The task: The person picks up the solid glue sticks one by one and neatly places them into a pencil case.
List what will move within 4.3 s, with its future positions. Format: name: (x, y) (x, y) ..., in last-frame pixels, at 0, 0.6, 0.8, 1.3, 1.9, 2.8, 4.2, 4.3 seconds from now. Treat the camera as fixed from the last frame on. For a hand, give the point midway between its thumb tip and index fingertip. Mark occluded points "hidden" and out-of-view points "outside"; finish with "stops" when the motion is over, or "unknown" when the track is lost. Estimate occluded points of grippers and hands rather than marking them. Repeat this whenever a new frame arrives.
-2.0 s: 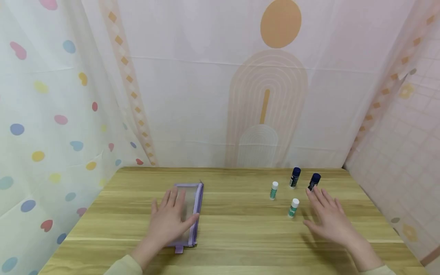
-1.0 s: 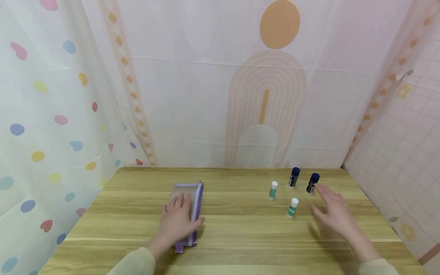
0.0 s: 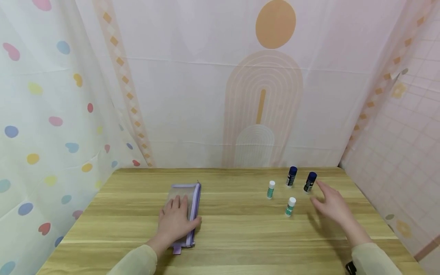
dark blue glue stick: (310, 182) (310, 182) (310, 182) (310, 182) (310, 183) (313, 185) (310, 173) (308, 172)
right hand: (302, 188) (307, 183) (306, 181) (304, 177) (301, 176) (304, 177) (302, 166) (299, 165)

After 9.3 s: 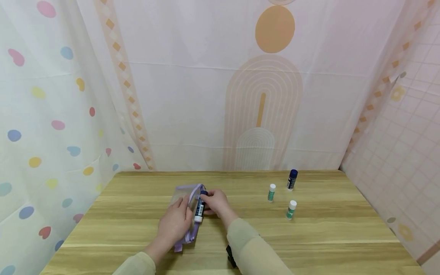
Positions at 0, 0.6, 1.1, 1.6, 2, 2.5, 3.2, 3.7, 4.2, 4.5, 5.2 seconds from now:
right hand: (192, 195) (192, 196) (192, 196) (191, 196) (191, 195) (192, 195) (201, 194) (210, 190) (220, 187) (228, 186) (242, 183)

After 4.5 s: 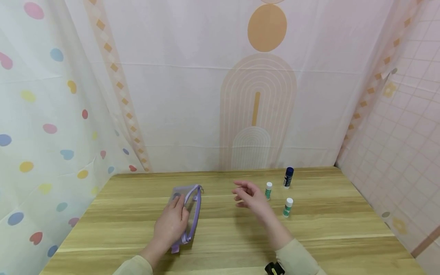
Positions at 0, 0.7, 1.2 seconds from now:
right hand: (225, 186) (239, 182) (253, 178)

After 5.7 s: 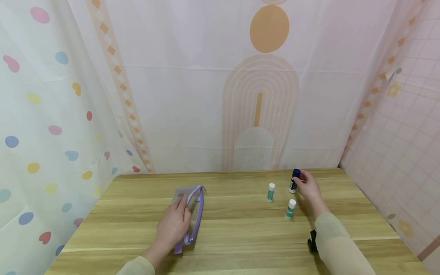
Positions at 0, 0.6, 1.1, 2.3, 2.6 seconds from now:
dark blue glue stick: (294, 181) (300, 181) (303, 179) (297, 170) (292, 169)
right hand: (285, 175) (292, 174) (294, 172) (288, 164) (283, 162)

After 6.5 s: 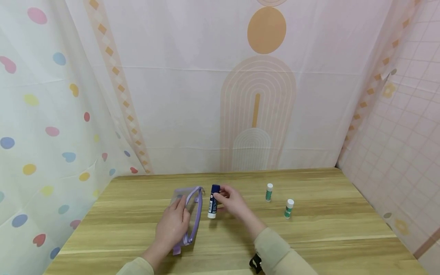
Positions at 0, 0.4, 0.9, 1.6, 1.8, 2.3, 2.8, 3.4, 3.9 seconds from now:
dark blue glue stick: (214, 201) (209, 203) (204, 207) (202, 207) (202, 207) (200, 208) (199, 208) hidden hidden
right hand: (205, 191) (200, 193) (195, 197) (192, 197) (193, 197) (191, 197) (189, 200) (189, 200) (195, 197)

